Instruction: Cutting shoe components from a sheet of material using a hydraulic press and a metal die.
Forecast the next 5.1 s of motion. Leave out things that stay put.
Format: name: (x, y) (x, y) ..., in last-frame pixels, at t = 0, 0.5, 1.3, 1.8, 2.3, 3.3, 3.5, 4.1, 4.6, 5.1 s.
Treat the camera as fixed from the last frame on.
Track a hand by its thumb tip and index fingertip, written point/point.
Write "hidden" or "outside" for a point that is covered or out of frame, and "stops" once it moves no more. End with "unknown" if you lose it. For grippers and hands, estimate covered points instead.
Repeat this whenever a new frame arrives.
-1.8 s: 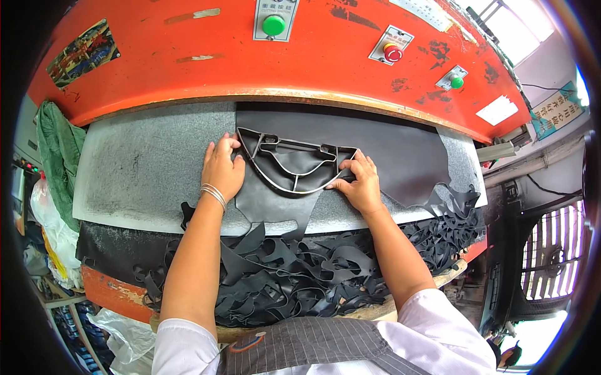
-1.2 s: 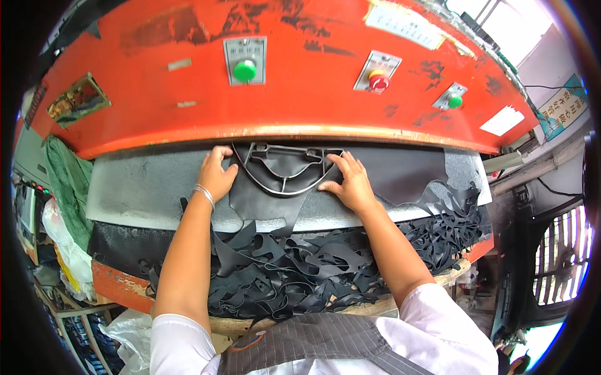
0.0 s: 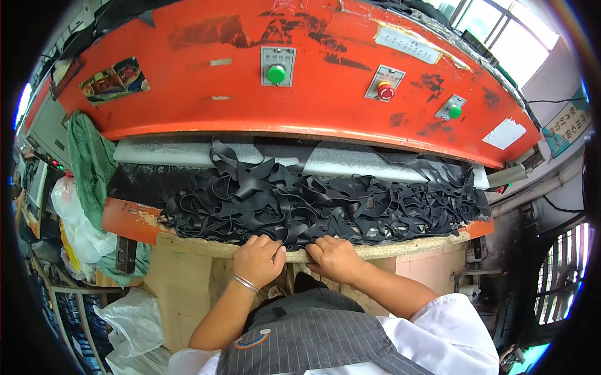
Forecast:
curved metal cutting die: hidden (304, 102) (335, 94) (335, 104) (331, 97) (294, 130) (299, 133) (332, 105) (317, 114) (334, 103)
sliding press table with grey cutting board: (300, 173) (293, 162) (316, 166) stops
curved black leather cut piece: hidden hidden hidden hidden hidden (264, 188) (267, 211) (209, 176) stops
left hand: (281, 250)/(280, 244) (289, 209)/(285, 199) (291, 139)/(288, 123) (288, 126)/(287, 120) (287, 125)/(285, 117) (266, 182)/(265, 175) (267, 201)/(265, 190) (206, 190)/(182, 163) (286, 148)/(266, 158) (266, 130)/(265, 116)
right hand: (312, 267)/(313, 251) (294, 147)/(285, 141) (361, 96)/(364, 96) (350, 112)/(353, 110) (338, 131)/(345, 108) (316, 182)/(310, 165) (322, 183)/(320, 164) (348, 164)/(346, 140) (334, 173)/(328, 158) (345, 134)/(345, 121)

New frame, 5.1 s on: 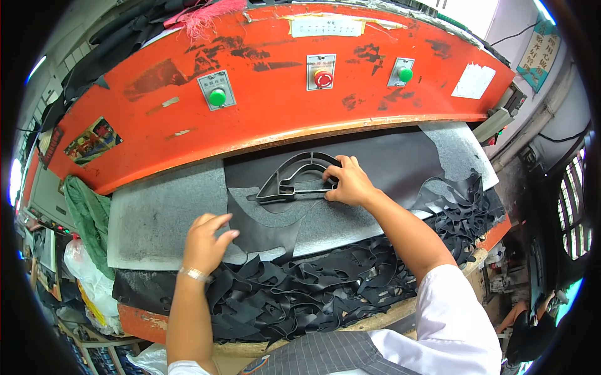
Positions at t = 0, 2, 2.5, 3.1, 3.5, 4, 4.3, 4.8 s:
curved metal cutting die: (303, 178) hidden hidden (322, 179) (310, 171) (326, 171) (352, 211) (397, 196)
black leather sheet: (352, 161) hidden hidden (366, 176) (353, 164) stops
sliding press table with grey cutting board: (305, 246) (305, 246) (312, 226) (316, 233) stops
left hand: (233, 236)/(225, 218) (257, 219)/(247, 233) (327, 347)/(322, 341) (306, 313)/(305, 305) (272, 190)/(254, 165) (290, 193)/(286, 166) (313, 248)/(322, 238) (320, 213)/(308, 196)
right hand: (329, 195)/(326, 177) (458, 131)/(474, 119) (340, 349)/(333, 335) (423, 194)/(431, 186) (443, 211)/(448, 211) (333, 206)/(332, 198) (376, 202)/(337, 203) (411, 187)/(399, 195)

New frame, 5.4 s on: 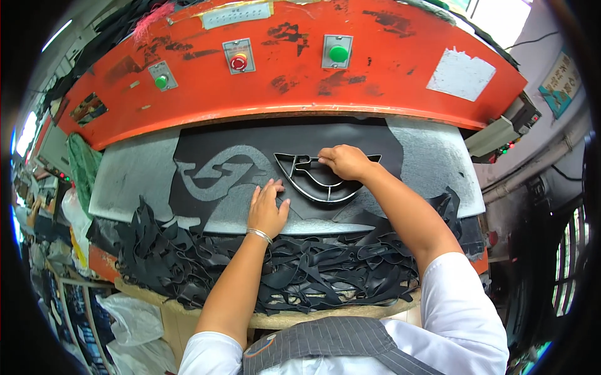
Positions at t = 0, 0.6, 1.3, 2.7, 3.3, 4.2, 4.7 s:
curved metal cutting die: (325, 177) (328, 182) (321, 181) hidden (324, 197) (352, 174) (357, 173)
black leather sheet: (282, 150) (282, 150) (292, 167) hidden (296, 168) stops
sliding press table with grey cutting board: (282, 225) (282, 225) (294, 224) (283, 210) (295, 240) stops
left hand: (286, 202)/(281, 190) (287, 201)/(282, 192) (285, 200)/(278, 188) (309, 326)/(299, 317) (318, 254)/(312, 239) (309, 208)/(299, 196) (304, 202)/(301, 197)
right hand: (320, 161)/(321, 160) (351, 208)/(358, 189) (348, 208)/(354, 185) (341, 323)/(340, 309) (305, 224)/(301, 220) (369, 155)/(371, 152) (387, 161)/(384, 152)

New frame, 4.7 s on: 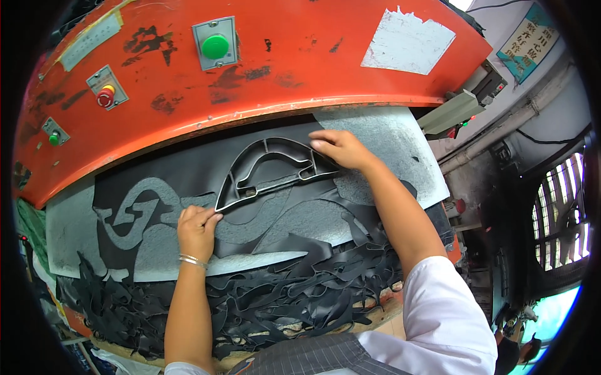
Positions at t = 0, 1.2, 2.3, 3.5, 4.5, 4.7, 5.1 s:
curved metal cutting die: (272, 171) (276, 173) (274, 165) (273, 168) (274, 157) (275, 162) (266, 169)
right hand: (313, 148)/(311, 137) (343, 180)/(329, 155) (336, 159)/(326, 140) (338, 167)/(328, 147) (338, 160)/(327, 141) (335, 169)/(327, 142) (299, 183)/(295, 142)

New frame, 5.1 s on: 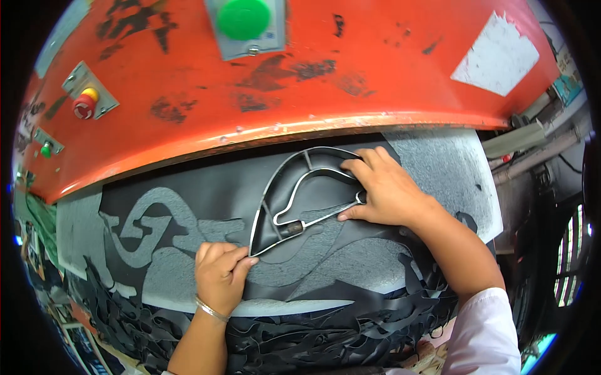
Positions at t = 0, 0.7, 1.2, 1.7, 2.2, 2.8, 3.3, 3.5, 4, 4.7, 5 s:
curved metal cutting die: (308, 194) (258, 295) (314, 185) (306, 204) (317, 195) (317, 194) (324, 187) (324, 190) (316, 197) (320, 205) (313, 247)
black leather sheet: (235, 187) (235, 187) (235, 187) (235, 187) (235, 187) (235, 187) (235, 187) (235, 187) (235, 187) (237, 205) (221, 183)
sliding press table with grey cutting board: (263, 298) (263, 298) (263, 298) (263, 298) (263, 298) (263, 298) (263, 298) (263, 298) (263, 298) (251, 304) (152, 341)
curved black leather cut piece: hidden (222, 308) (216, 330) (221, 339) stops
left hand: (248, 259)/(244, 249) (252, 306)/(250, 292) (212, 350)/(205, 345) (238, 254)/(232, 239) (236, 245)/(231, 235) (233, 239)/(231, 230) (221, 232)/(219, 225) (223, 235)/(222, 227) (234, 247)/(228, 237) (242, 250)/(237, 242) (102, 249)/(87, 231)
right hand: (348, 214)/(347, 162) (316, 308)/(320, 265) (351, 220)/(367, 186) (342, 232)/(357, 192) (387, 233)/(383, 180) (393, 225)/(383, 184) (402, 210)/(385, 170) (390, 221)/(382, 177) (388, 232)/(382, 190) (393, 238)/(390, 193) (375, 272)/(410, 205)

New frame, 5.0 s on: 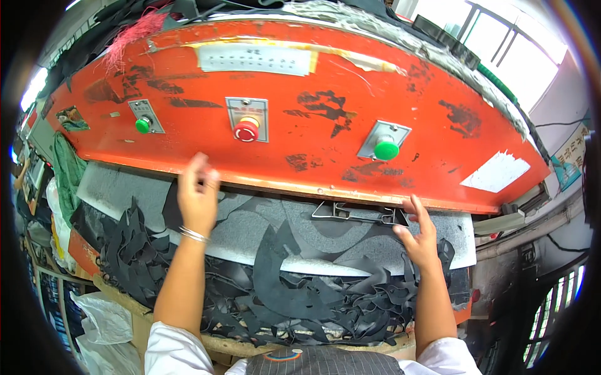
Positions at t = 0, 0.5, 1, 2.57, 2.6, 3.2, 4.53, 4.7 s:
curved metal cutting die: (362, 213) hidden hidden (441, 180) (447, 185) (341, 292) (325, 293) (326, 291)
sliding press table with grey cutting board: (263, 248) (263, 248) (273, 240) (264, 229) stops
curved black leather cut piece: (272, 281) (272, 281) (287, 267) (126, 236) (126, 236) (126, 236) (132, 267) (125, 272)
small black leather cut piece: hidden hidden hidden (175, 296) (193, 293) (295, 289) hidden hidden
left hand: (217, 177)/(203, 161) (151, 151)/(116, 136) (289, 302)/(294, 270) (137, 278)/(142, 244) (162, 279)/(167, 243) (322, 313)/(302, 279) (125, 271)/(135, 250) (109, 264)/(116, 251)
right hand: (392, 230)/(412, 197) (373, 219)/(388, 216) (336, 346)/(339, 327) (439, 196)/(438, 189) (443, 202)/(442, 193) (349, 337)/(339, 311) (331, 318)/(340, 318) (330, 316)/(339, 315)

